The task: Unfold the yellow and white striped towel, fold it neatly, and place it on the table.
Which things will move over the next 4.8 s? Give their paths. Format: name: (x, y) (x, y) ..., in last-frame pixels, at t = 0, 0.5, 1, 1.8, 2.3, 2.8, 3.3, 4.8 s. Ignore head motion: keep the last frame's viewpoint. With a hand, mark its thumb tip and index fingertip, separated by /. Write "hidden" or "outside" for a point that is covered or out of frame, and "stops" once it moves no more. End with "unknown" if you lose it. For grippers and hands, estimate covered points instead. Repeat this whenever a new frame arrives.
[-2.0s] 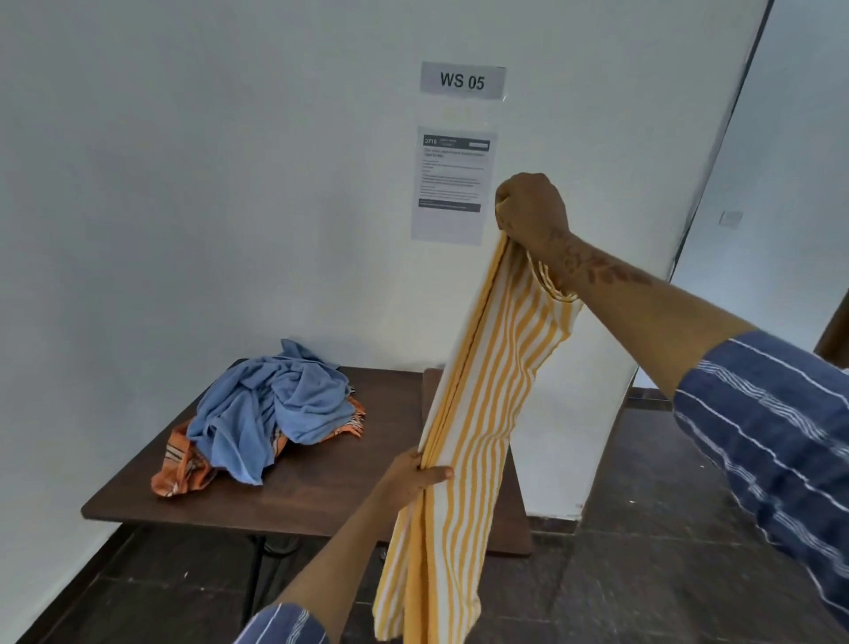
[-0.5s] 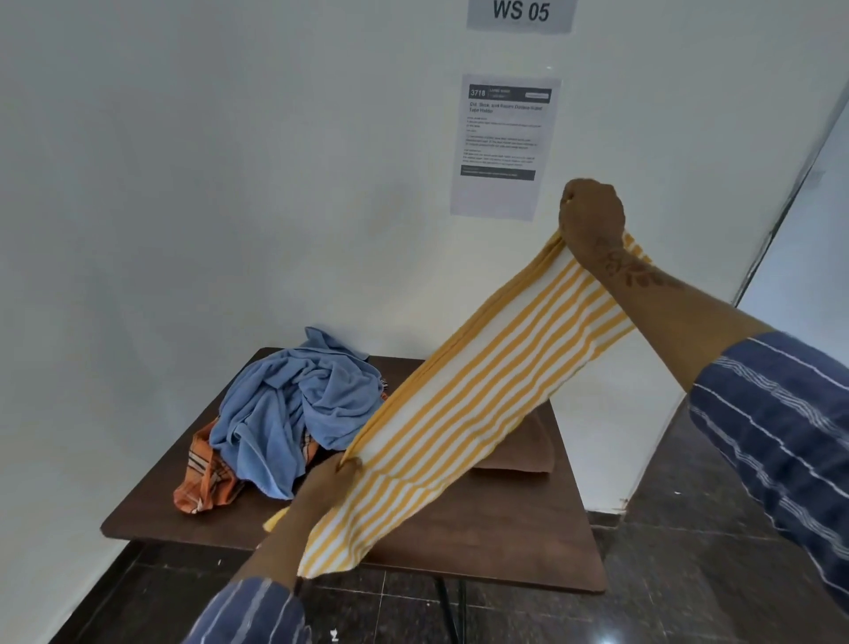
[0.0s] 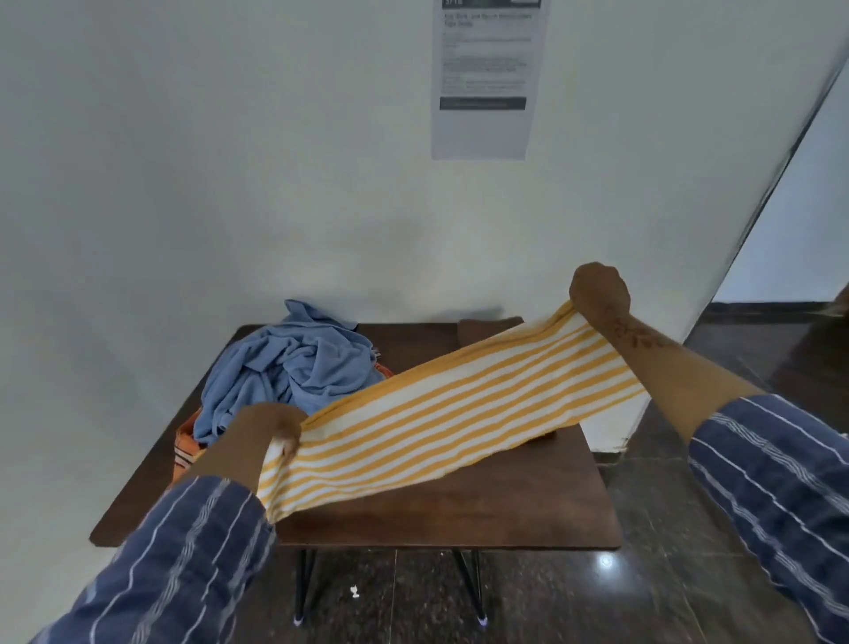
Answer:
yellow and white striped towel: (451, 414) (468, 426) (445, 432) (431, 422) (424, 424) stops
left hand: (286, 453)/(300, 424) (341, 405)/(350, 398) (339, 421)/(315, 408) (287, 457)/(277, 456) (291, 488)/(293, 482) (277, 483)/(275, 481) (301, 516)/(294, 496) (285, 478)/(294, 486)
right hand: (591, 291)/(580, 298) (582, 339)/(578, 341) (471, 357)/(467, 349) (351, 404)/(358, 394) (309, 496)/(318, 470) (333, 487)/(327, 474) (327, 492)/(328, 481) (323, 456)/(322, 442)

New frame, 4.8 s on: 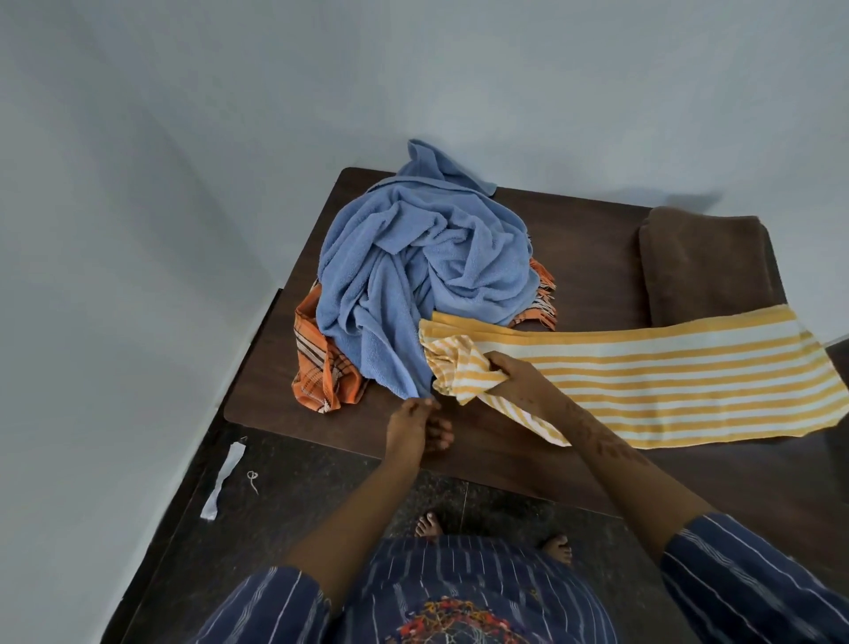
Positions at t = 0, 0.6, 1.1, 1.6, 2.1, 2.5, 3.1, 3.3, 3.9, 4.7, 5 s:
yellow and white striped towel: (630, 385) (628, 385) (628, 389) (624, 392) (633, 388) (654, 384) (644, 382) (649, 383) (628, 392) (616, 395) (671, 396)
left hand: (432, 402)/(441, 411) (462, 429)/(463, 400) (421, 436)/(427, 423) (456, 381)/(446, 397) (414, 372)/(413, 362) (461, 421)/(460, 413) (418, 358)/(409, 362) (431, 385)/(416, 395) (601, 359)/(583, 353) (693, 388)/(657, 350) (690, 325)/(678, 354)
right hand: (479, 385)/(474, 363) (450, 372)/(472, 377) (448, 394)/(466, 377) (445, 410)/(444, 384) (536, 365)/(531, 353) (514, 396)/(499, 383) (496, 367)/(494, 339) (498, 353)/(499, 340) (644, 316)/(641, 313) outside (780, 325)/(799, 295)

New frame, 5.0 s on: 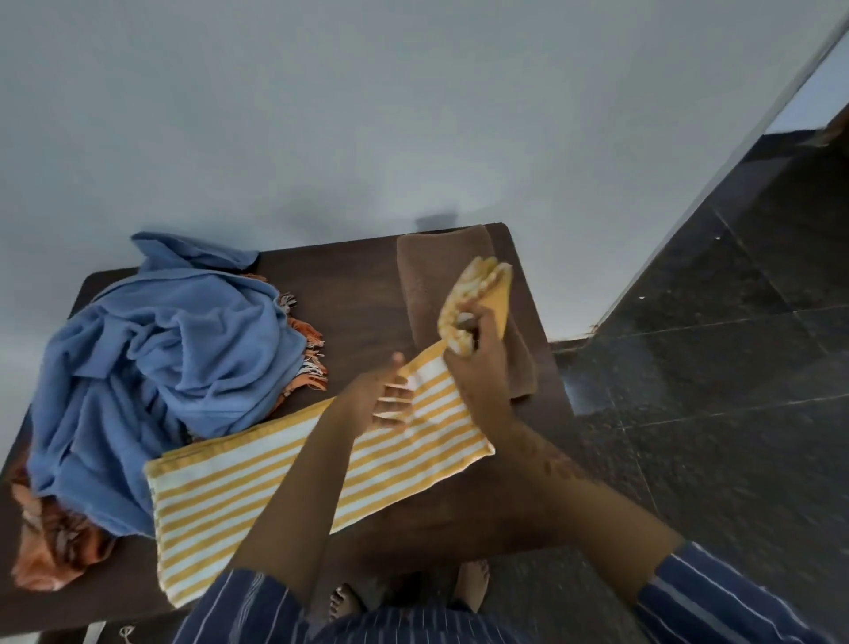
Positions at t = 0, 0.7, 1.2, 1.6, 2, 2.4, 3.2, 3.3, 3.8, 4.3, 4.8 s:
yellow and white striped towel: (371, 451) (295, 479) (297, 485) (351, 492) (366, 492) (379, 401) (448, 325) (448, 323) (460, 304) (460, 317) (460, 322)
left hand: (406, 358)/(414, 385) (157, 511)/(144, 476) (194, 497)/(133, 487) (242, 513)/(251, 526) (274, 491)/(284, 503) (304, 371)/(287, 361) (412, 243)/(376, 262) (411, 266)/(378, 290) (425, 314)/(401, 329) (431, 355)/(412, 352) (423, 352)/(414, 366)
right hand: (451, 347)/(458, 314) (169, 544)/(178, 502) (288, 462)/(301, 415) (321, 446)/(340, 417) (297, 469)/(314, 461) (396, 372)/(386, 358) (477, 266)/(506, 248) (488, 275)/(512, 262) (500, 310)/(514, 300) (522, 384)/(528, 346) (528, 404)/(526, 360)

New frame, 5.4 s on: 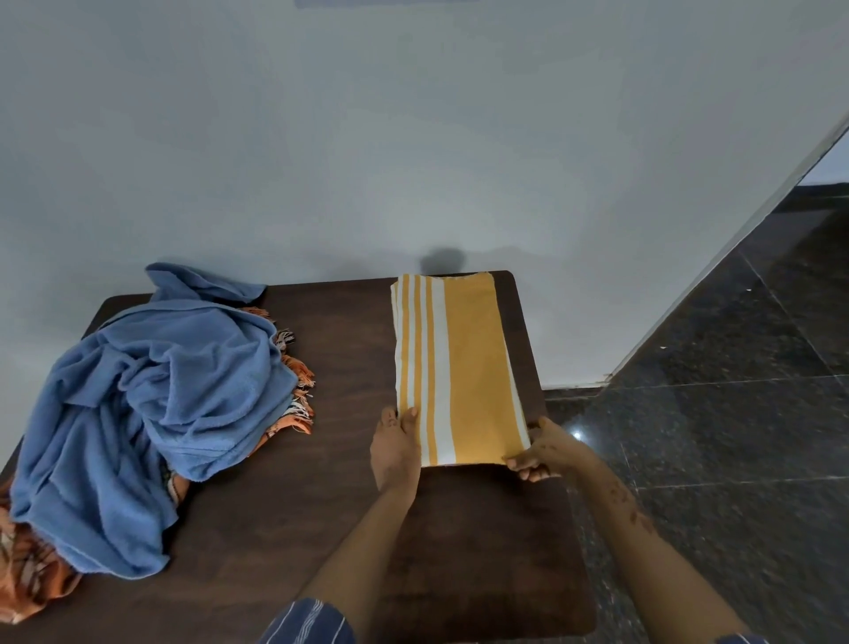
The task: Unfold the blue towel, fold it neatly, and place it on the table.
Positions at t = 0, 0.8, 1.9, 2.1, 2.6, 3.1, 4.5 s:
yellow and white striped towel: (456, 373) (416, 367) stops
blue towel: (153, 405) (153, 405) (148, 408) (148, 410) (157, 409) (155, 413) (47, 401)
left hand: (410, 404)/(405, 417) (107, 456)/(119, 457) (49, 388)/(46, 384) (101, 406)/(112, 388) (65, 381)/(60, 356) (144, 359)/(146, 379) outside
right hand: (511, 473)/(524, 435) (261, 417)/(271, 399) (134, 334)/(137, 326) (107, 355)/(97, 334) (187, 430)/(181, 413) (169, 401)/(168, 402) outside

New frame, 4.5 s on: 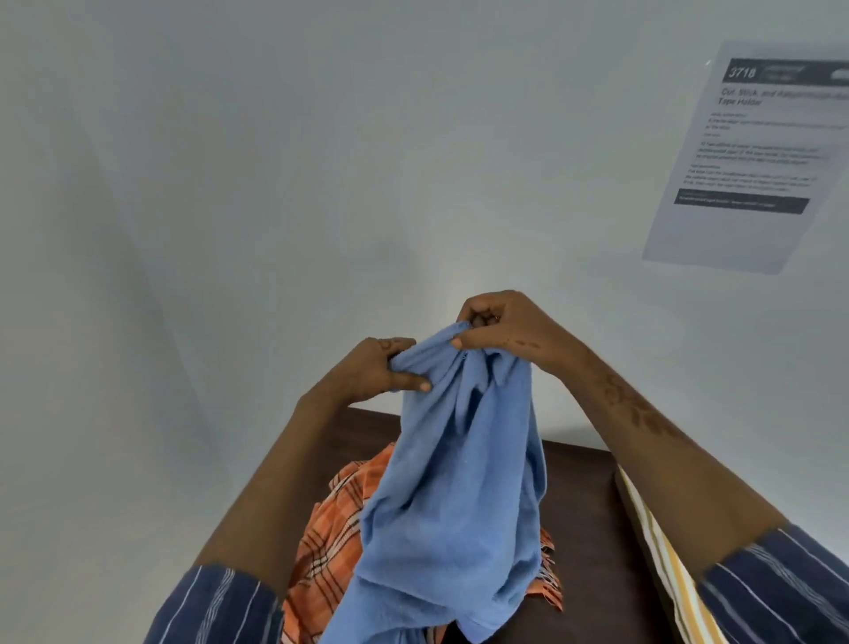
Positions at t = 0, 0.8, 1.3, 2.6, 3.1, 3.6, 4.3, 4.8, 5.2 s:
blue towel: (458, 498) (434, 506) (427, 536) (413, 528) (417, 543) (417, 535) (405, 546) (395, 540) (394, 555)
left hand: (431, 386)/(417, 373) (350, 327)/(341, 346) (347, 359)/(322, 377) (287, 443)/(289, 440) (436, 502)/(445, 503) (423, 463)/(428, 464) (462, 478)/(450, 451) (342, 508)/(351, 505) (437, 468)/(422, 466)
right hand: (455, 342)/(462, 340) (413, 376)/(423, 372) (383, 377)/(381, 372) (454, 370)/(446, 371) (438, 401)/(435, 402) (474, 391)/(470, 390) (454, 401)/(452, 404) (489, 413)/(481, 413) (471, 416)/(466, 415)

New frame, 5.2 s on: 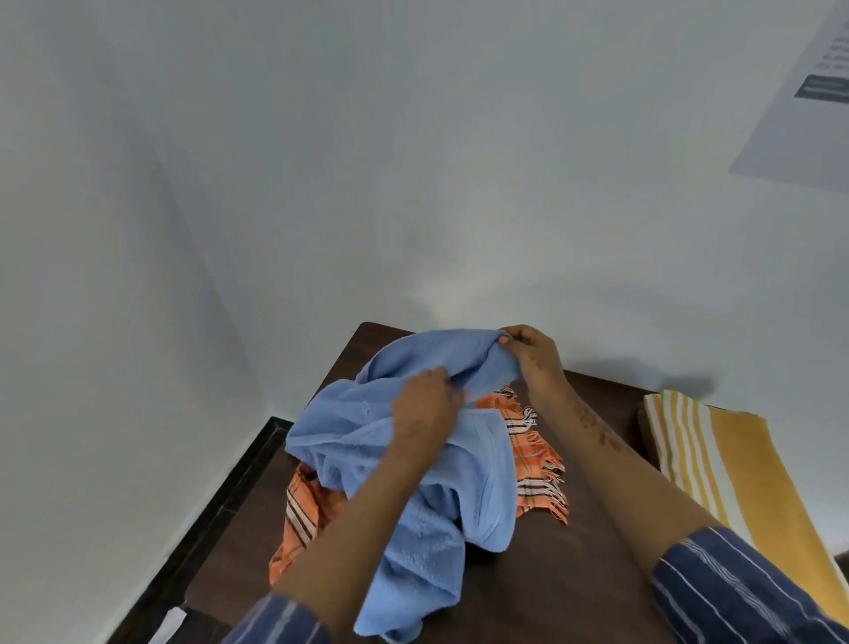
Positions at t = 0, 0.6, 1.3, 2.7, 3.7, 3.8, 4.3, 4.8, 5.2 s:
blue towel: (411, 465) (402, 473) (405, 476) (556, 377) (568, 412) (570, 411) (558, 440) (567, 459) (556, 460)
left hand: (461, 389)/(444, 385) (430, 424)/(446, 431) (431, 408)/(437, 411) (447, 280)/(451, 288) (474, 401)/(448, 391) (440, 382)/(450, 382) (303, 368)/(309, 354) (326, 377)/(334, 364) (327, 389)/(333, 382)
right hand: (501, 340)/(496, 338) (467, 416)/(462, 409) (462, 466)/(473, 444) (719, 186)/(709, 165) (655, 196)/(650, 177) (657, 199)/(653, 181) (679, 309)/(669, 300) (698, 315)/(690, 307) (661, 302)/(650, 299)

